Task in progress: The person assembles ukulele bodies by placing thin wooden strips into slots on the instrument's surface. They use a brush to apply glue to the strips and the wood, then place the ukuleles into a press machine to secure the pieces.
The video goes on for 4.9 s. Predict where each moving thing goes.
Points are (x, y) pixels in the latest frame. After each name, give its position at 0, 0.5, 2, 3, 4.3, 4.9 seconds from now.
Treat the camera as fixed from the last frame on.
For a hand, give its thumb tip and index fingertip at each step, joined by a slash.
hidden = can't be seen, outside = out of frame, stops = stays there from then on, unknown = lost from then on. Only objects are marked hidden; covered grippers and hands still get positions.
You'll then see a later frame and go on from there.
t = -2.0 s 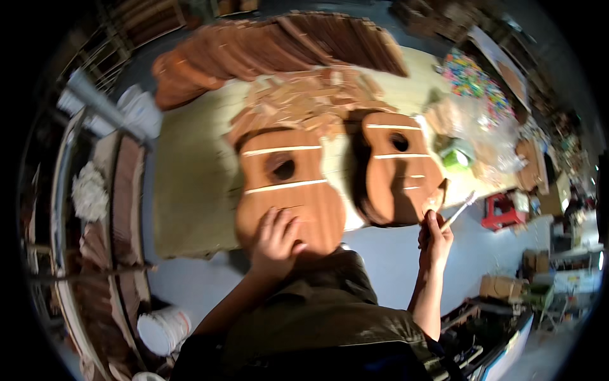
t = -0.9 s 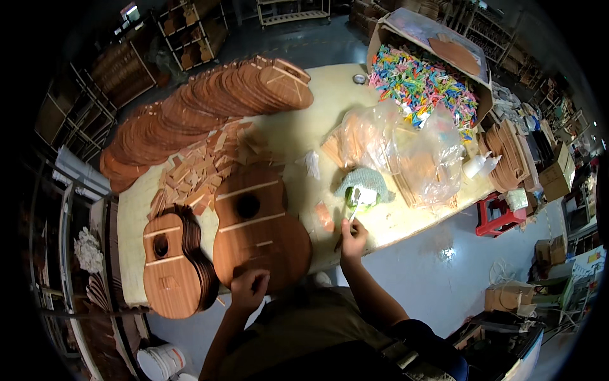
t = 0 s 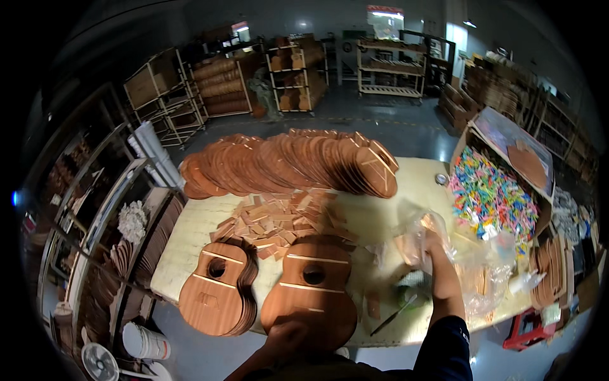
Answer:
glue brush: (391, 318) (391, 318) (391, 318) (427, 306) (326, 343) (394, 317)
bunch of short wooden strips: (428, 227) (464, 233) (321, 331) (310, 316) (321, 308) (315, 312)
left hand: (304, 332)/(304, 328) (304, 334)/(303, 330) (305, 337)/(311, 333) (302, 321)/(308, 317) (311, 309)/(326, 312) (306, 316)/(319, 311)
right hand: (416, 240)/(422, 236) (458, 227)/(454, 227) (348, 326)/(348, 323) (425, 314)/(428, 310) (338, 348)/(338, 338) (404, 311)/(406, 311)

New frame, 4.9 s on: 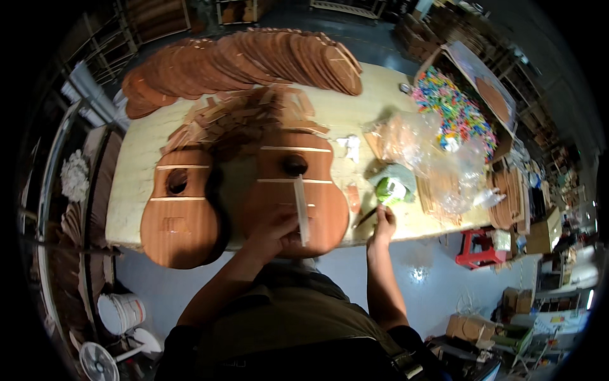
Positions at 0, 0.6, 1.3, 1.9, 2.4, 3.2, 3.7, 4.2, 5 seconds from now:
bunch of short wooden strips: (302, 210) (288, 211) (273, 216) (269, 219) (205, 221) (181, 233) hidden hidden hidden
left hand: (294, 216)/(305, 208) (289, 223)/(293, 215) (273, 223)/(276, 220) (266, 227)/(272, 219) (204, 228)/(211, 222) (178, 239)/(181, 234) (164, 232)/(164, 227) (169, 231)/(166, 224) (167, 228)/(167, 224)
right hand: (382, 207)/(382, 207) (300, 229)/(299, 226) (331, 227)/(332, 220) (289, 236)/(289, 228) (276, 233)/(281, 233) (211, 237)/(214, 232) (205, 243)/(206, 238) (204, 245)/(200, 236) (203, 244)/(201, 242)

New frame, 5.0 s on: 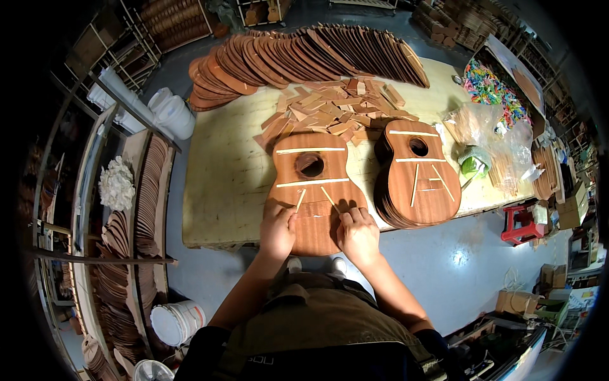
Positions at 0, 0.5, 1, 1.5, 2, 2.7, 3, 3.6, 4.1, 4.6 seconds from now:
left hand: (295, 214)/(295, 210) (292, 215)/(291, 212) (293, 214)/(292, 213) (286, 219)/(288, 213) (314, 236)/(323, 221) (341, 350)/(346, 347) outside outside outside outside
right hand: (346, 224)/(345, 222) (345, 224)/(345, 220) (344, 224)/(344, 220) (340, 225)/(339, 217) (366, 303)/(364, 303) outside outside outside outside outside

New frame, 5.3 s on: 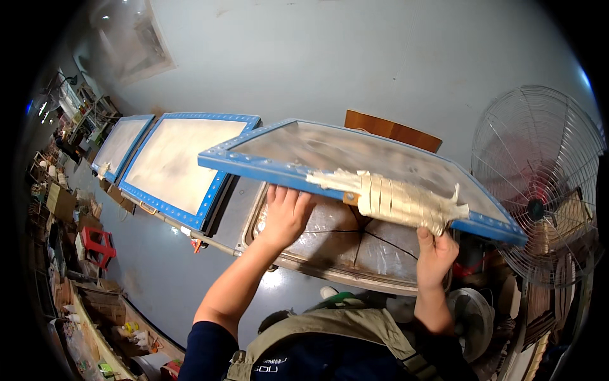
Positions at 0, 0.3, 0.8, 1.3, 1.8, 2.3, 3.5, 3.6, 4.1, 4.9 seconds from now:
blue-framed press lid with taped handle: (366, 173) (380, 158) (381, 143) stops
braced ukulele soundboard: (285, 198) (302, 165) (293, 207) (174, 306) outside hidden hidden hidden hidden hidden
braced ukulele soundboard: hidden hidden (344, 185) (183, 293) outside hidden hidden hidden hidden hidden
left hand: (311, 205)/(310, 187) (310, 177)/(318, 167) (267, 235)/(271, 224) (189, 346)/(196, 314) outside outside outside outside outside outside
right hand: (419, 226)/(422, 222) (411, 206)/(420, 191) (364, 238)/(368, 217) (234, 337)/(212, 315) (147, 372)/(137, 374) (90, 379)/(90, 376) outside outside outside outside

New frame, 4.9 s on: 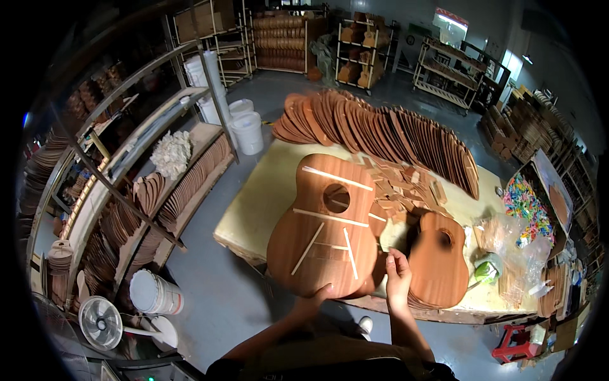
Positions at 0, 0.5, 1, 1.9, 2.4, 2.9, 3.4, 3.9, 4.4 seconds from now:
braced ukulele soundboard: (324, 229) (318, 226) (340, 213) (427, 199) (431, 212) (442, 182) hidden hidden hidden
braced ukulele soundboard: (375, 238) (366, 251) (392, 273) (208, 281) (327, 151) (327, 151) hidden hidden hidden
blue-framed press lid with taped handle: hidden hidden hidden hidden hidden (397, 216) (361, 271) (364, 281) (352, 282)
black valve lever: hidden hidden hidden hidden (449, 219) (449, 225) (426, 265) (421, 268) hidden
left hand: (332, 290)/(325, 278) (310, 280)/(308, 270) (293, 268)/(303, 252) (396, 223)/(397, 243) (402, 253)/(407, 277) (417, 231)/(450, 235) (412, 254)/(437, 260) (408, 257)/(438, 260) (409, 176)/(414, 175)
right hand: (387, 260)/(393, 250) (383, 262)/(387, 255) (397, 320)/(414, 308) (174, 258)/(157, 268) (210, 179)/(186, 167) (313, 115)/(311, 83) (330, 191)/(345, 211) (332, 190)/(347, 208) (320, 203)/(341, 217)

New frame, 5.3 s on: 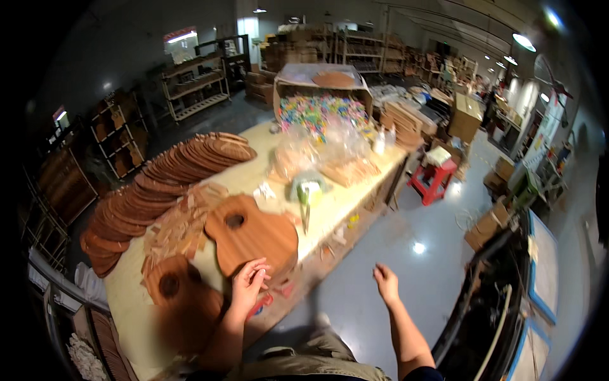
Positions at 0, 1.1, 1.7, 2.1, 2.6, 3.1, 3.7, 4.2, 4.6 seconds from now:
bunch of long wooden strips: hidden hidden (359, 128) (259, 225) (251, 244) (252, 243) (251, 236) (259, 241) (269, 245)
left hand: (264, 274)/(266, 263) (261, 258)/(260, 253) (261, 252)/(261, 248) (284, 266)/(284, 260) (273, 263)/(273, 254) (262, 258)/(262, 252) stops
right hand: (376, 275)/(378, 269) (343, 172)/(343, 168) (346, 128)/(345, 133) (267, 239)/(264, 233) (281, 240)/(275, 233) (275, 240)/(275, 236) (274, 236)/(272, 235) (270, 235)/(268, 231) (269, 224)/(265, 220)

